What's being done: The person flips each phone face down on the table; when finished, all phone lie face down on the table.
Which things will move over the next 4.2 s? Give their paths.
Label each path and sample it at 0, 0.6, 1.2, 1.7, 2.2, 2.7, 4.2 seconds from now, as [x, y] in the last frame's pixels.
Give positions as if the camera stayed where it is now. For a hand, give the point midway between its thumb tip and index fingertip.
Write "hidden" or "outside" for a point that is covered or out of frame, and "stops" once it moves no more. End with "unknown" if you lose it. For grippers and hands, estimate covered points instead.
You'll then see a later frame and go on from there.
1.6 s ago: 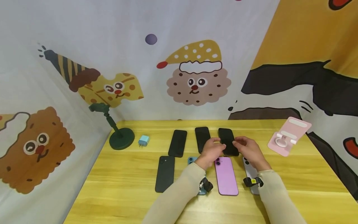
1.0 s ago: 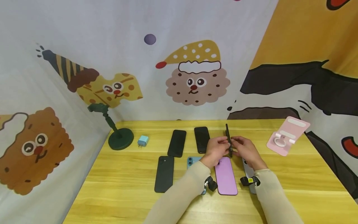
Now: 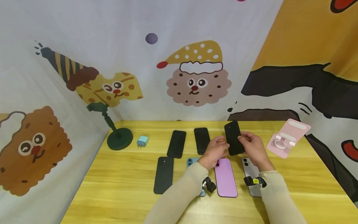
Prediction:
left hand: [230, 141] [227, 139] [226, 141] [224, 144] [225, 143] [217, 140] [199, 137]
right hand: [240, 134] [240, 133] [239, 138] [238, 141] [239, 141] [232, 138] [210, 139]

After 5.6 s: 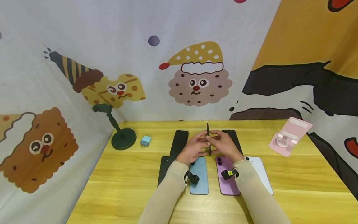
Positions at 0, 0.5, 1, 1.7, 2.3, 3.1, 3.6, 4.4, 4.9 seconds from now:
left hand: [211, 137] [211, 138] [203, 137] [203, 135] [203, 137] [203, 140] [202, 140] [191, 136] [182, 134]
right hand: [209, 135] [213, 135] [214, 134] [215, 134] [215, 138] [217, 140] [216, 139] [206, 134] [195, 133]

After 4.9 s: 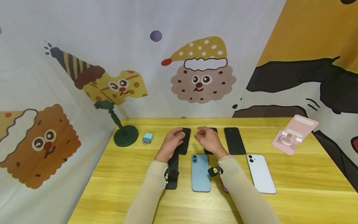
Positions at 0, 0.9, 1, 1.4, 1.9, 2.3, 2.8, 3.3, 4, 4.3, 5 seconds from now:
black phone: [182, 141] [181, 141] [181, 141] [181, 141] [181, 139] [182, 139] [186, 139] [189, 139] stops
left hand: [184, 131] [177, 133] [176, 133] [176, 132] [176, 136] [180, 134] [187, 135] [190, 137] [185, 135] stops
right hand: [197, 131] [189, 136] [189, 136] [188, 137] [186, 138] [186, 137] [187, 134] [192, 134] [194, 131] stops

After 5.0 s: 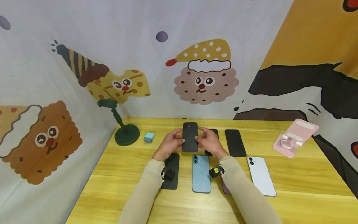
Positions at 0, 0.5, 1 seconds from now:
right hand: [197, 132] [195, 135] [192, 138]

